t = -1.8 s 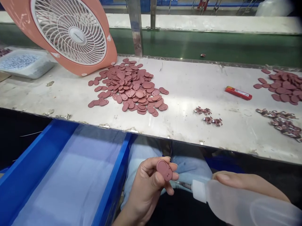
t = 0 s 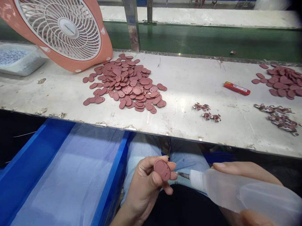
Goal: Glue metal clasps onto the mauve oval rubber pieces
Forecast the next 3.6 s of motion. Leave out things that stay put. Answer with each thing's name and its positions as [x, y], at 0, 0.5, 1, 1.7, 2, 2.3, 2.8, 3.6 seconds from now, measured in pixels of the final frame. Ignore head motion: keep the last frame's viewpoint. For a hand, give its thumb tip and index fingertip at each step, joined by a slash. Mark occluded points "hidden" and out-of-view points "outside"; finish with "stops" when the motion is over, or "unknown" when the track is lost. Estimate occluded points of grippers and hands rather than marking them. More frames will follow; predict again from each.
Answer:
translucent glue bottle with needle tip: [243, 195] [239, 191] [247, 159] [171, 116] stops
mauve oval rubber piece: [162, 170] [163, 170] [159, 160] [153, 161] [155, 158] [158, 162] [156, 168] [154, 171]
left hand: [158, 176]/[164, 161] [161, 175]/[165, 160] [155, 158]/[161, 156] [151, 161]/[155, 155] [152, 159]/[156, 153] [156, 161]/[159, 155] [155, 170]/[156, 159] [156, 182]/[152, 166]
right hand: [252, 208]/[224, 168] [240, 205]/[218, 166] outside/[224, 138] [166, 124]/[174, 104] [170, 163]/[162, 167] [168, 166]/[170, 171] [175, 169]/[175, 180] [160, 173]/[164, 186]

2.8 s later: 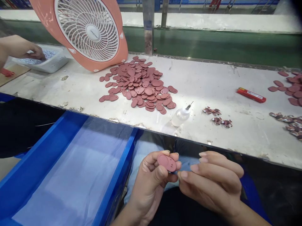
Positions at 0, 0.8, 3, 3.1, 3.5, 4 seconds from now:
translucent glue bottle with needle tip: [181, 117] [181, 117] [181, 117] [181, 117] [181, 117] [197, 133]
left hand: [166, 164]/[166, 155] [168, 175]/[163, 161] unknown
right hand: [184, 168]/[184, 177] [171, 168]/[173, 181] [198, 137]/[194, 146] [205, 134]/[201, 142] [176, 125]/[184, 111] [184, 135]/[186, 131]

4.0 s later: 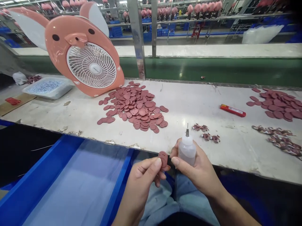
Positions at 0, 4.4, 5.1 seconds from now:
translucent glue bottle with needle tip: [187, 153] hidden [179, 119]
mauve oval rubber piece: [163, 159] [166, 175] hidden
left hand: [161, 159]/[168, 167] [166, 180]/[165, 166] unknown

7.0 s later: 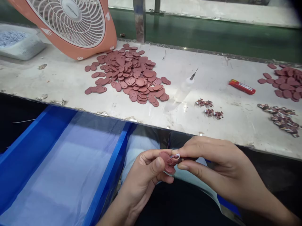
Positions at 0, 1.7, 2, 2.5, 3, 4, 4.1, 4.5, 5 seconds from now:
mauve oval rubber piece: [167, 163] [161, 176] [162, 168] [161, 165] [156, 164] [151, 169] [151, 169] [154, 168] [154, 166]
small maroon and silver clasp: [175, 159] hidden [164, 182] [164, 178] [155, 174] [147, 175] [147, 177] [152, 176] [151, 174]
left hand: [164, 155]/[174, 156] [165, 190]/[168, 170] [166, 174]/[167, 161] [164, 169]/[167, 161] [155, 165]/[164, 160] [146, 162]/[160, 164] [147, 163]/[160, 165] [151, 163]/[161, 165] [150, 161]/[162, 165]

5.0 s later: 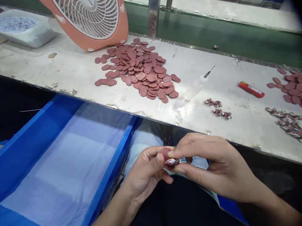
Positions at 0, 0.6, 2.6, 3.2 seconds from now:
translucent glue bottle with needle tip: [195, 89] [195, 89] [195, 89] [189, 129]
mauve oval rubber piece: [167, 158] [154, 147] hidden hidden
small maroon and silver clasp: [172, 161] [159, 154] hidden hidden
left hand: [165, 152]/[174, 157] [140, 142]/[155, 139] [83, 85]/[78, 77] [161, 132]/[165, 127]
right hand: [177, 167]/[169, 157] [163, 154]/[156, 150] [185, 104]/[208, 84] [173, 135]/[177, 130]

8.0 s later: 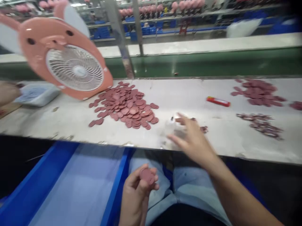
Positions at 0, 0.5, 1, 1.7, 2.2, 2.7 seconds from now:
mauve oval rubber piece: [147, 176] [148, 181] [155, 186] [160, 189] stops
small maroon and silver clasp: [204, 129] [196, 150] [186, 175] [171, 184] [171, 186] [169, 188]
left hand: [149, 176]/[147, 165] [147, 186]/[153, 167] [152, 184]/[158, 175] [158, 184]/[166, 185] [157, 184]/[165, 184] [156, 183]/[164, 183]

